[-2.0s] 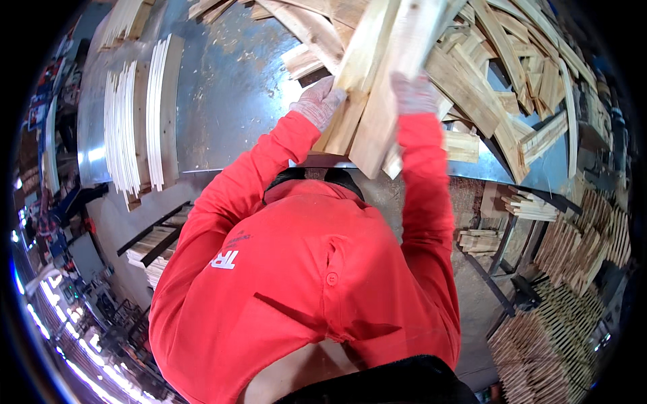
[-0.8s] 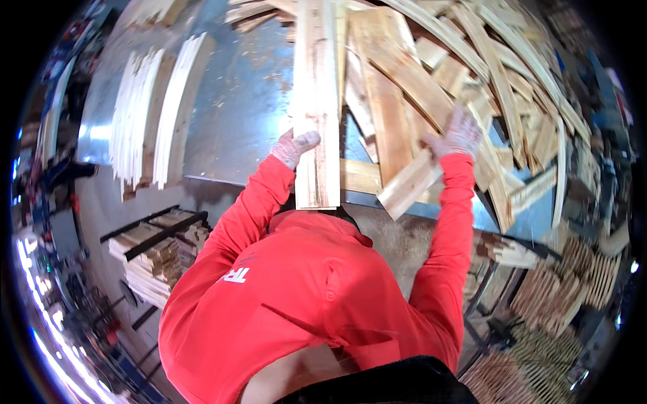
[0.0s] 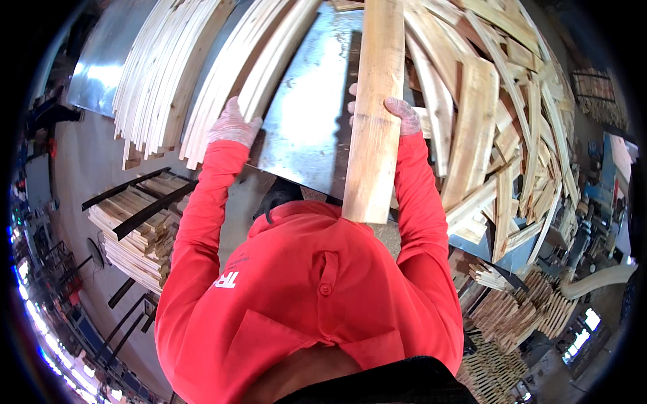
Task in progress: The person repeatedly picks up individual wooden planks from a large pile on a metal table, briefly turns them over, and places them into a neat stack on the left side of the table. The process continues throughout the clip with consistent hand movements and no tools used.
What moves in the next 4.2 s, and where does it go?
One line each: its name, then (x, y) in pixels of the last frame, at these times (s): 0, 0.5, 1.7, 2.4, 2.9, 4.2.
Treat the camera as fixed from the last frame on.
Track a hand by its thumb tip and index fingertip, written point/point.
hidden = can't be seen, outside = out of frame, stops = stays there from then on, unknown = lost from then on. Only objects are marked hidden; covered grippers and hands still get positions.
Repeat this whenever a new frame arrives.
bundle of pale wooden planks: (275, 56) (219, 52) outside (210, 40) (158, 32) (216, 18)
small stack of pale wooden planks: (231, 66) (234, 59) outside (217, 58) (173, 48) hidden
long tan wooden plank: (378, 101) (246, 63) hidden hidden hidden hidden
left hand: (255, 121)/(227, 102) (223, 100)/(201, 85) outside (203, 95)/(192, 84) (158, 83)/(154, 76) (402, 129)/(403, 108)
right hand: (393, 98)/(359, 85) (269, 73)/(295, 76) outside (235, 99)/(265, 77) (180, 80)/(205, 56) (424, 93)/(439, 88)

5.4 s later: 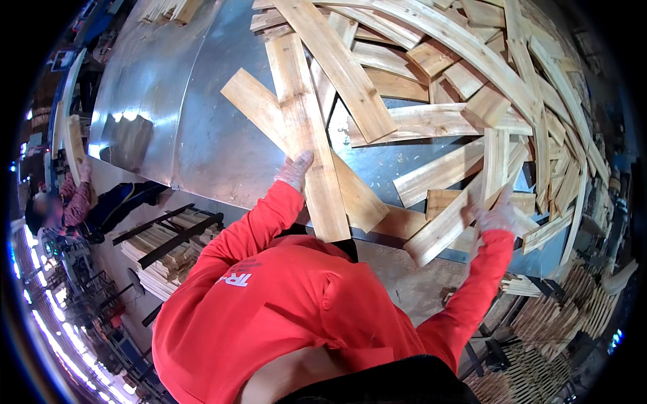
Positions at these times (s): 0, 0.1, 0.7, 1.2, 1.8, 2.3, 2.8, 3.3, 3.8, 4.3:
tan wooden plank: (303, 149) (303, 165) (275, 139) hidden hidden hidden hidden hidden hidden hidden
bundle of tan wooden planks: (305, 131) (298, 144) (277, 133) (240, 125) (177, 112) (183, 136) (168, 132) (183, 113) (128, 106) (137, 103)
knotty wooden plank: (492, 187) (473, 197) (277, 142) (229, 137) hidden hidden hidden hidden hidden hidden
wide wooden plank: (339, 61) (339, 61) (318, 33) (258, 103) hidden hidden hidden hidden hidden hidden
pale knotty wooden plank: (329, 66) (329, 66) (329, 66) (329, 66) (329, 66) (219, 130) hidden hidden hidden hidden
left hand: (307, 156)/(302, 152) (303, 160)/(300, 154) (282, 141)/(285, 148) (224, 127)/(245, 126) (203, 129)/(179, 113) (191, 137)/(189, 128) (181, 142)/(183, 127) (188, 116)/(200, 114) (152, 145)/(138, 136) (152, 157)/(133, 144)
right hand: (473, 209)/(508, 181) (451, 220)/(490, 186) (329, 82)/(357, 60) (269, 116)/(284, 113) (247, 111)/(261, 93) (210, 138)/(227, 129) (204, 134)/(206, 139) (195, 135)/(219, 109) (153, 175)/(157, 161) (376, 57)/(400, 44)

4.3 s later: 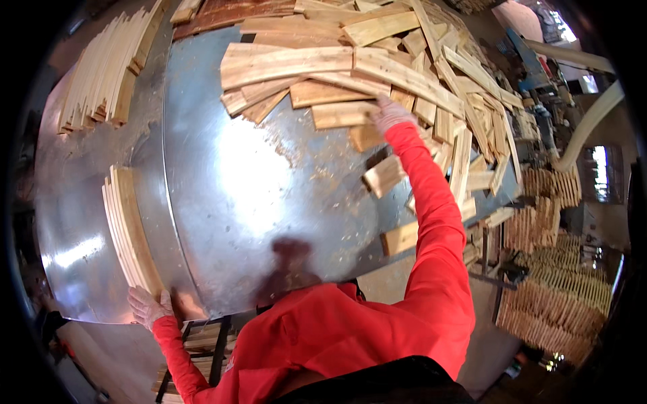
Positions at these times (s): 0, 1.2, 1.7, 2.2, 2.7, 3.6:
bundle of tan wooden planks: (129, 232) (137, 267) stops
bundle of pinkish wooden planks: (334, 93) (311, 188) (306, 188) (308, 194) (316, 197) (219, 182)
golden wooden plank: hidden (322, 94) (322, 94) (279, 151) (303, 200) hidden
light wooden plank: hidden (349, 114) (349, 114) (349, 114) (342, 117) (301, 135)
left hand: (161, 288)/(132, 283) (289, 182)/(293, 180) (288, 188)/(294, 181) (277, 204)/(286, 189) (285, 200)/(286, 192) (225, 151)/(192, 151)
right hand: (371, 115)/(382, 98) (328, 120)/(329, 77) (349, 178)/(330, 149) (327, 166)/(310, 121) (348, 131)/(344, 94) (283, 53)/(269, 68)

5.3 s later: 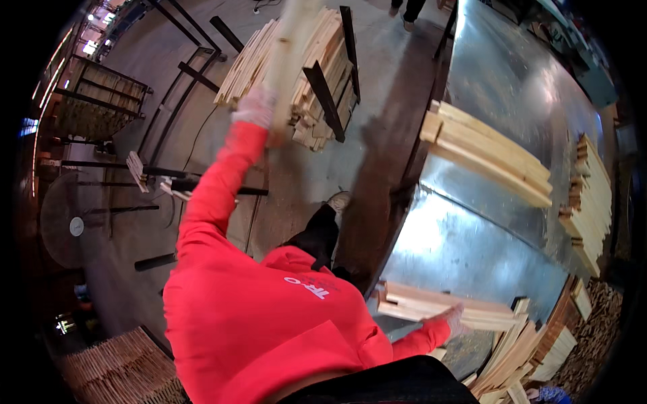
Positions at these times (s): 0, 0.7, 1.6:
bundle of pinkish wooden planks: (450, 308) (444, 272) (505, 200)
pale wooden plank: (288, 56) (292, 36) (325, 55)
left hand: (273, 91)/(262, 88) (304, 59)/(307, 57) (455, 188)/(463, 170)
right hand: (461, 303)/(472, 332) (438, 290)/(439, 286) (471, 186)/(485, 211)

